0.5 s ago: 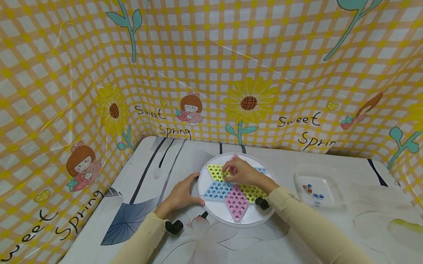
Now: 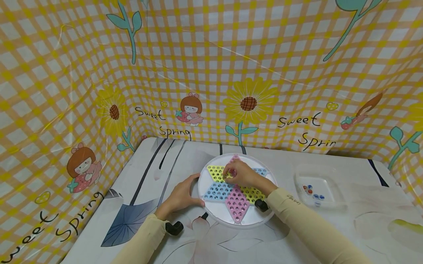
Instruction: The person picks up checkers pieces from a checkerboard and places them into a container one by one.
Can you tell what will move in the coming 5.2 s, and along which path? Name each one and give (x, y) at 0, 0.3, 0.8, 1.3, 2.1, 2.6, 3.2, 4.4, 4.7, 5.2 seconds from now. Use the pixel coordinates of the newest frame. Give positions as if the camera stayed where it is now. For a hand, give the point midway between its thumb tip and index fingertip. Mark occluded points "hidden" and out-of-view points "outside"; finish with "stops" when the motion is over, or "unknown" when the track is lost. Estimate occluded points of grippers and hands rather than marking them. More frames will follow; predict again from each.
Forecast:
small glass checkers marble: (224, 177) (224, 177) (224, 173) (226, 166) (231, 165) (247, 162) (273, 162) (310, 171) stops
right hand: (236, 178) (236, 178) (236, 174) (237, 167) (243, 166) (257, 163) (283, 164) (319, 171) stops

